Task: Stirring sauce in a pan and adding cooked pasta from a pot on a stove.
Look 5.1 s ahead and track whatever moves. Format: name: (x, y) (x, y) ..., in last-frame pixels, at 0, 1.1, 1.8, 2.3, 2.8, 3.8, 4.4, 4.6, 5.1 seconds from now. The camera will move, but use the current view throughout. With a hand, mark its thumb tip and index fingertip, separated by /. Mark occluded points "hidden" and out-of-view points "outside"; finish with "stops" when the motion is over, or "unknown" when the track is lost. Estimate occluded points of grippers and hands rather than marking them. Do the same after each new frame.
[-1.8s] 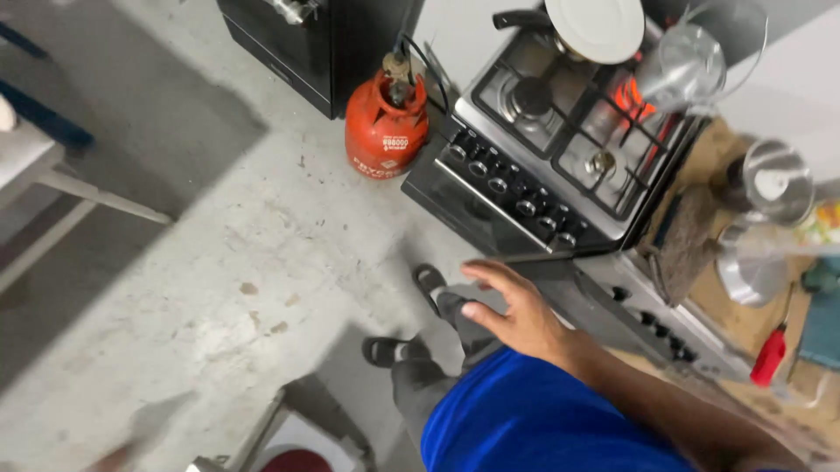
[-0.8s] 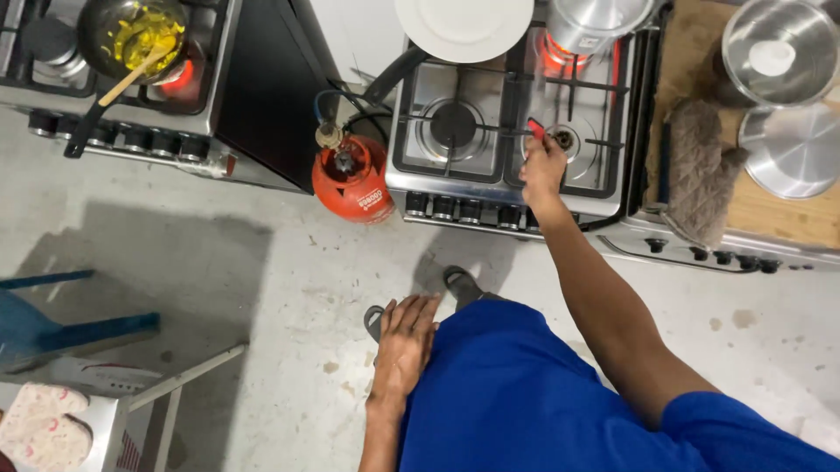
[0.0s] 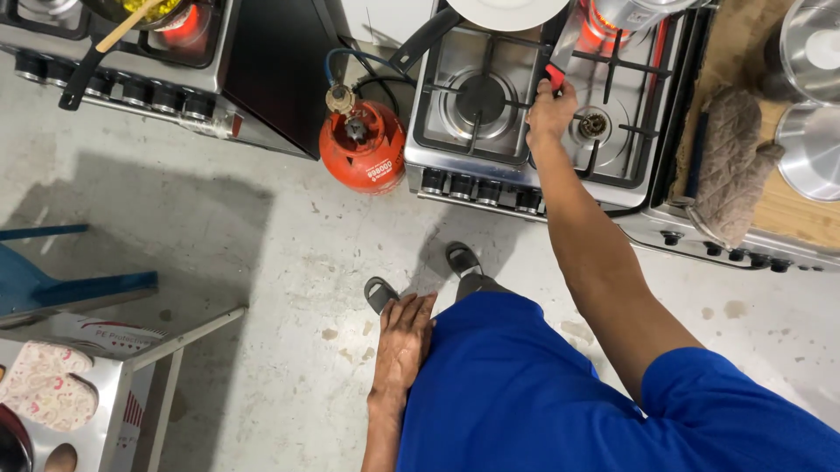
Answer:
red-handled kitchen knife: (564, 51) (477, 238) (519, 290) (535, 313) (449, 337) outside hidden hidden hidden
left hand: (432, 320)/(434, 293) (429, 311)/(420, 292) (467, 305)/(462, 301) (500, 328)/(498, 320) (503, 366)/(498, 350) outside outside outside (33, 157)/(22, 144)
right hand: (546, 81)/(550, 72) (509, 287)/(517, 271) (541, 315)/(545, 300) (557, 342)/(560, 324) (494, 350)/(482, 340) (435, 414)/(420, 403) (369, 400)/(363, 397) (299, 332)/(295, 321) (71, 56)/(98, 26)

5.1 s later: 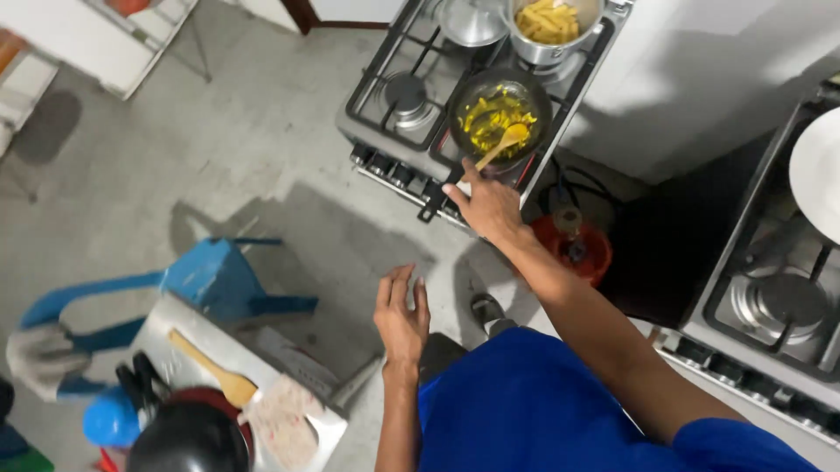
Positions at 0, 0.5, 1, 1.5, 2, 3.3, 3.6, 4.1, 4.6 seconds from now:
small black frying pan: (499, 118) (509, 131) stops
light wooden spoon: (501, 146) (526, 150) (520, 152) (490, 110) (520, 137) (543, 135) (492, 148) (520, 130) (512, 126)
left hand: (416, 277)/(414, 265) (434, 200)/(438, 193) (435, 205)/(443, 198) stops
right hand: (448, 188)/(466, 164) (527, 181)/(536, 173) (540, 168)/(548, 170) (504, 136)/(508, 133) (552, 151)/(555, 152) (553, 159)/(561, 163) (517, 161)/(518, 157) (540, 144)/(538, 139) (533, 145)/(530, 139)

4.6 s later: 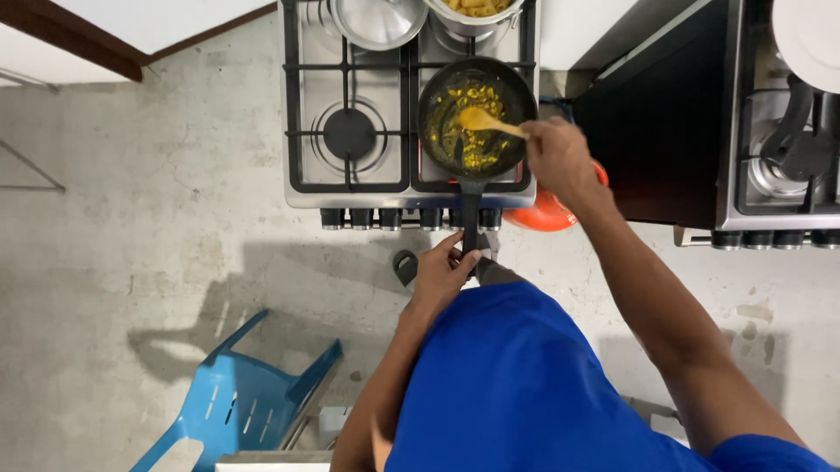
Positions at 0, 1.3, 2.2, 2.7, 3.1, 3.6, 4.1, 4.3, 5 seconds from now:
light wooden spoon: (493, 125) (522, 140) (492, 113) (511, 155) (480, 123) (512, 109) (508, 148) (542, 126) (515, 106)
left hand: (475, 253)/(464, 233) (475, 255)/(464, 235) (472, 257)/(460, 237) (470, 255)/(458, 236) (471, 255)/(462, 236) (471, 256)/(462, 236) (470, 242)/(462, 261) (472, 223)/(467, 249) (451, 222)/(432, 247)
right hand: (530, 137)/(521, 131) (556, 165)/(548, 157) (525, 134)/(519, 130) (555, 172)/(545, 166) (519, 147)/(516, 145) (540, 126)/(538, 121) (564, 151)/(552, 146) (592, 132)/(583, 129) (559, 94)/(552, 92)

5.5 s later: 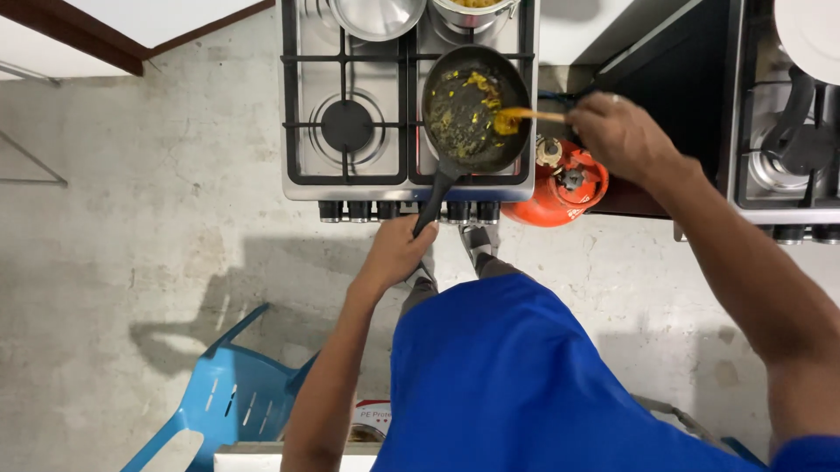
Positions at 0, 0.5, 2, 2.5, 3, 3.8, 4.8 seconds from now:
small black frying pan: (476, 111) (464, 116) (471, 119) (482, 113) (469, 96) (478, 108) (478, 116)
light wooden spoon: (532, 115) (490, 145) (513, 86) (535, 127) (534, 113) (498, 133) (532, 123)
left hand: (434, 227)/(421, 249) (438, 240)/(418, 251) (426, 216)/(411, 224) (429, 218)/(412, 213) (425, 210)/(409, 212) (433, 213)/(427, 226) (436, 221)/(420, 228)
right hand: (574, 129)/(573, 126) (540, 150)/(531, 150) (547, 84)/(546, 80) (577, 145)/(573, 138) (577, 136)/(574, 131) (566, 129)/(538, 126) (565, 141)/(569, 147)

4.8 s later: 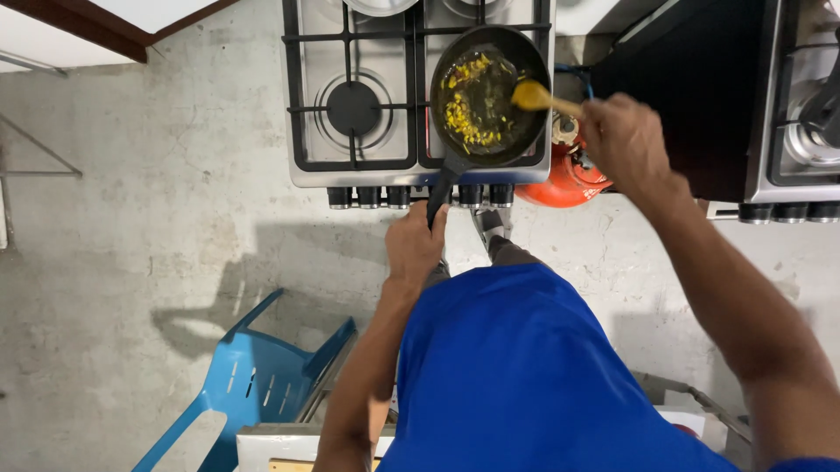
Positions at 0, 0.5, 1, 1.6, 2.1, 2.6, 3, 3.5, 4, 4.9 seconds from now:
small black frying pan: (491, 96) (486, 79) (482, 91) (485, 84) (487, 85) (490, 88) (488, 95) stops
light wooden spoon: (549, 101) (537, 91) (522, 114) (526, 113) (523, 111) (531, 102) (539, 111) (540, 114) (540, 117) (536, 122)
open metal pot with wire handle: outside outside outside outside outside outside outside outside outside (479, 15)
cooked tube pasta: hidden hidden hidden hidden outside outside outside outside outside (480, 3)
left hand: (447, 207)/(431, 215) (453, 191)/(438, 211) (449, 202)/(435, 215) (444, 192)/(427, 205) (444, 197)/(423, 190) (445, 171)/(421, 157) outside outside (706, 25)/outside (446, 11)/outside
right hand: (583, 120)/(588, 125) (577, 125)/(572, 120) (564, 152)/(563, 146) (561, 145)/(564, 141) (556, 155)/(554, 144) (562, 142)/(563, 139) (565, 153)/(565, 151) (563, 196)/(564, 197) (553, 169)/(549, 169) (550, 175)/(555, 169)

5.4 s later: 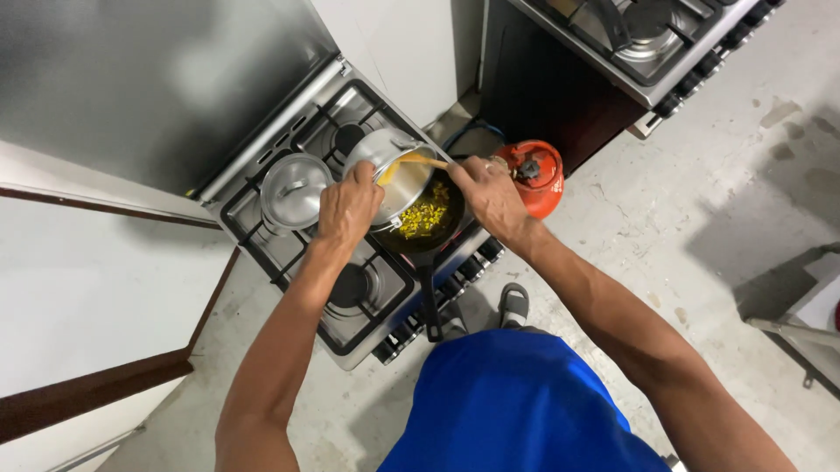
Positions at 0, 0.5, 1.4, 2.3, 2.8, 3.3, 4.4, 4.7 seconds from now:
light wooden spoon: (425, 160) (432, 162) (422, 174) (444, 195) (450, 196) (447, 209) hidden hidden
open metal pot with wire handle: (391, 177) (397, 178) (385, 173) (394, 166) (386, 152) (323, 158) hidden hidden
cooked tube pasta: (392, 168) (400, 181) (388, 171) (420, 212) (421, 212) (421, 212) hidden hidden
left hand: (373, 188)/(369, 180) (378, 182)/(374, 177) (366, 173)/(358, 167) (406, 185)/(410, 188) (390, 170)/(392, 169) (299, 161)/(296, 139) unknown
right hand: (461, 178)/(448, 166) (467, 178)/(451, 165) (460, 194)/(456, 188) (481, 215)/(473, 209) (488, 218)/(481, 212) (467, 228)/(464, 223) (677, 204)/(687, 188) outside

